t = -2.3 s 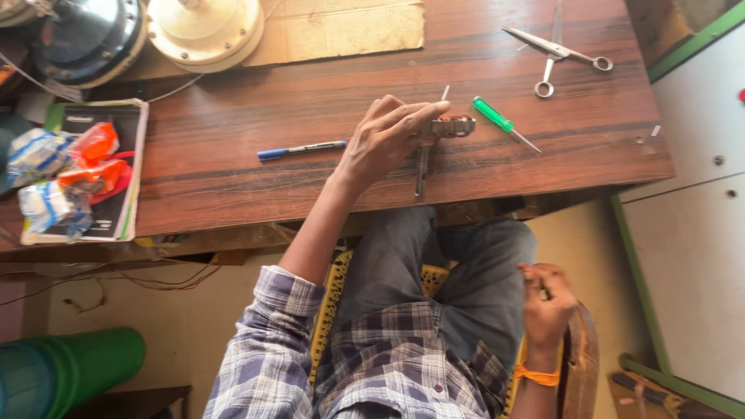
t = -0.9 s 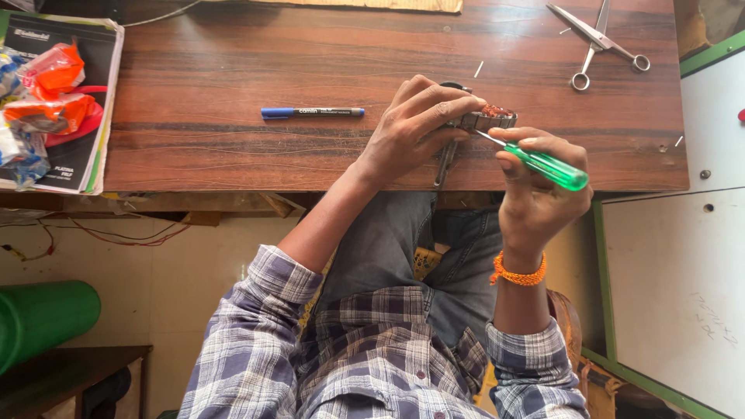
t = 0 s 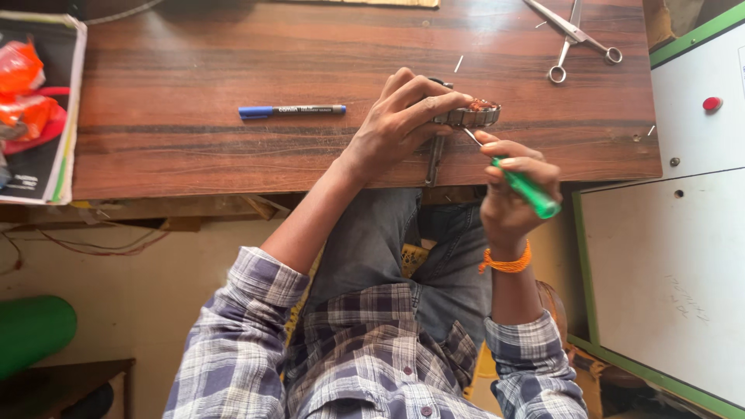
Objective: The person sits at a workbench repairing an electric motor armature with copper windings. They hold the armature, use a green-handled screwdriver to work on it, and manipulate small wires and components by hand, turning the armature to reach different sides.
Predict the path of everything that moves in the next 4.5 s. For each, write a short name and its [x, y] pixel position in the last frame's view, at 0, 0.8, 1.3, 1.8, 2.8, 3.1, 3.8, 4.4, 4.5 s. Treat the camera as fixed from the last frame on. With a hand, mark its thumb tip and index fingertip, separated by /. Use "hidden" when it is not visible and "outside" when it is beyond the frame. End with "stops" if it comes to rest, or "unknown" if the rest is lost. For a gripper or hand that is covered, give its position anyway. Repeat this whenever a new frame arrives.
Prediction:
green-handled screwdriver: [508, 175] [510, 182] [542, 103] [544, 94] [541, 100] [619, 139] [471, 178] [464, 172] [466, 171]
left hand: [449, 134]/[466, 95] [455, 134]/[473, 94] [454, 138]/[470, 94] [453, 143]/[471, 102] [460, 147]/[493, 90] [461, 140]/[487, 110] [462, 140]/[477, 112] stops
right hand: [495, 170]/[517, 160] [490, 167]/[503, 163] [529, 97]/[566, 77] [467, 140]/[468, 91] [535, 118]/[528, 104] [635, 132]/[623, 127] [461, 179]/[468, 158] [457, 173]/[465, 152] [458, 173]/[464, 151]

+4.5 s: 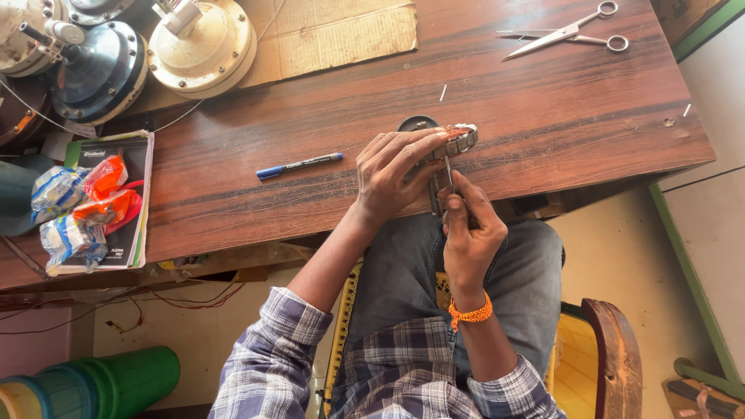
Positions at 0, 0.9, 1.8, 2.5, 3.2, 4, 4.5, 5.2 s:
left hand: [444, 163]/[442, 133] [444, 164]/[443, 136] [463, 181]/[454, 125] [449, 173]/[433, 112] [434, 178]/[438, 139] stops
right hand: [451, 196]/[455, 173] [447, 190]/[449, 174] [463, 192]/[440, 204] [454, 184]/[458, 165] [464, 188]/[446, 181] [455, 202]/[460, 174] [448, 200]/[455, 171] [440, 194]/[456, 169]

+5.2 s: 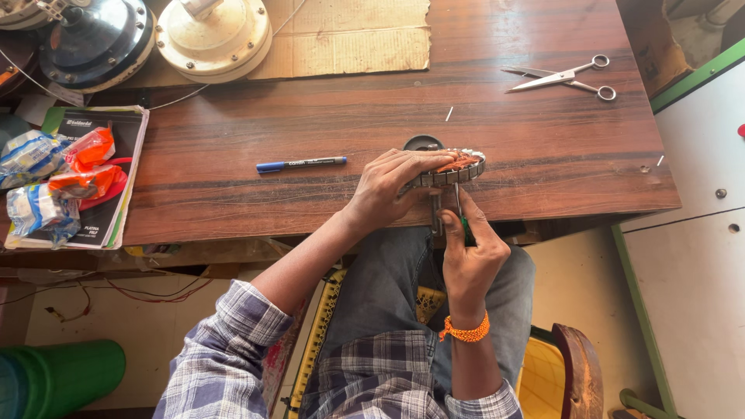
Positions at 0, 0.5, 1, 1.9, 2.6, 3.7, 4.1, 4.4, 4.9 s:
green-handled screwdriver: [463, 219] [467, 214] [467, 213] [459, 213] [453, 219] [455, 217] [452, 215] stops
left hand: [439, 193]/[448, 155] [438, 199]/[448, 160] [447, 205]/[456, 164] [437, 202]/[459, 169] [435, 201]/[457, 172] [439, 203]/[455, 171] [437, 200]/[456, 171] [433, 192]/[453, 164] [433, 190]/[453, 162]
right hand: [443, 208]/[460, 187] [460, 203]/[465, 194] [458, 201]/[466, 196] [459, 207]/[445, 206] [455, 220]/[442, 208] [454, 213]/[450, 208] [448, 214]/[444, 210] [441, 206]/[443, 198] [453, 207]/[433, 210]

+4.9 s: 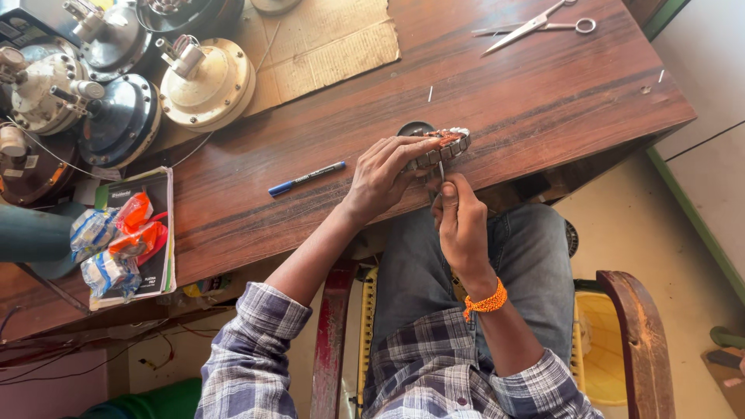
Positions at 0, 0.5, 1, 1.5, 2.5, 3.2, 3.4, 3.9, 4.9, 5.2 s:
motor armature with copper windings: [436, 150] [434, 148] [426, 147] [424, 137] [414, 139] [432, 141] [426, 141] [431, 140] [431, 145] [432, 148]
green-handled screwdriver: [445, 186] [446, 187] [533, 102] [497, 95] [501, 99] [520, 138] [487, 187] [472, 191] [451, 188] [444, 188]
left hand: [425, 170]/[433, 140] [422, 168]/[430, 137] [412, 165]/[412, 113] [409, 153]/[410, 102] [414, 186]/[381, 104] [421, 166]/[409, 140] [409, 162]/[397, 133] [353, 130]/[403, 131] [417, 158]/[455, 118] [417, 165]/[459, 126]
right hand: [446, 181]/[431, 189] [455, 193]/[429, 200] [525, 107]/[530, 89] [501, 109]/[504, 94] [515, 109]/[513, 98] [511, 142]/[529, 126] [483, 194]/[489, 174] [468, 195]/[472, 178] [440, 184]/[442, 165] [441, 188]/[436, 172]

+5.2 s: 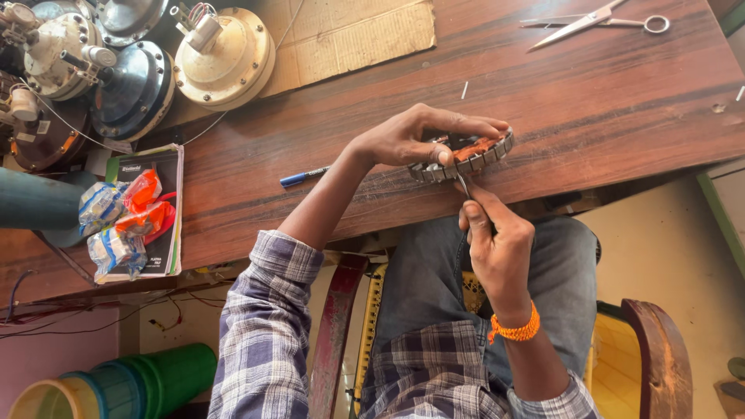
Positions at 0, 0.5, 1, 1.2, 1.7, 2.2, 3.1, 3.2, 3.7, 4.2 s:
motor armature with copper windings: [462, 155] [464, 154] [464, 154] [465, 154] [465, 154] [475, 153] [468, 148] [468, 148] [470, 149] [486, 153]
green-handled screwdriver: [470, 199] [472, 208] [468, 205] [470, 206] [475, 208] [498, 204] [492, 210] [492, 213] [497, 211] [527, 198]
left hand: [444, 173]/[495, 131] [439, 180]/[485, 139] [450, 171]/[481, 141] [448, 171]/[471, 146] [448, 173]/[468, 145] [474, 168]/[460, 145] [462, 173]/[527, 142] [463, 173]/[526, 141] [471, 172]/[527, 135] [506, 154]/[553, 136]
right hand: [467, 200]/[463, 181] [467, 210]/[466, 191] [456, 205]/[456, 193] [459, 206]/[461, 195] [467, 208]/[467, 199] [493, 206]/[491, 199] [487, 215]/[490, 198] [487, 216]/[489, 199] [490, 208]/[489, 202] [521, 196]/[514, 193]

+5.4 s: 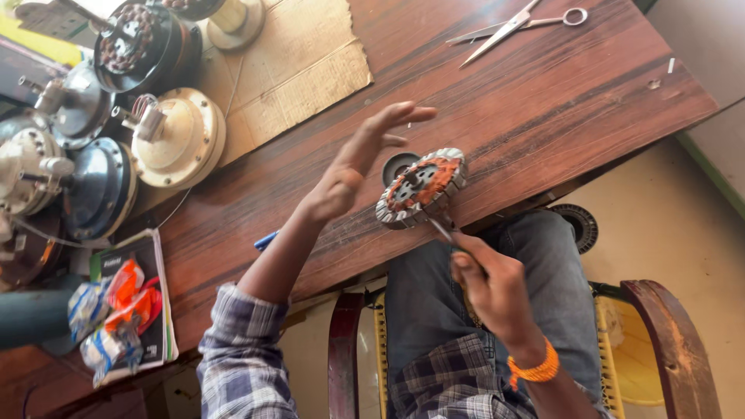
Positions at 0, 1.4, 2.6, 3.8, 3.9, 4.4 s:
motor armature with copper windings: [421, 187] [407, 139] [407, 141] [404, 140] [404, 141] [395, 150]
green-handled screwdriver: [455, 242] [502, 144] [452, 174] [497, 190] [504, 154] [492, 123]
left hand: [352, 183]/[410, 107] [416, 164]/[400, 125] [417, 156]/[408, 123] [424, 175]/[381, 101] [422, 175]/[386, 103] [410, 177]/[372, 96]
right hand: [455, 247]/[450, 229] [485, 144]/[489, 123] [442, 175]/[441, 148] [478, 172]/[474, 151] [498, 151]/[496, 133] [490, 127]/[490, 112]

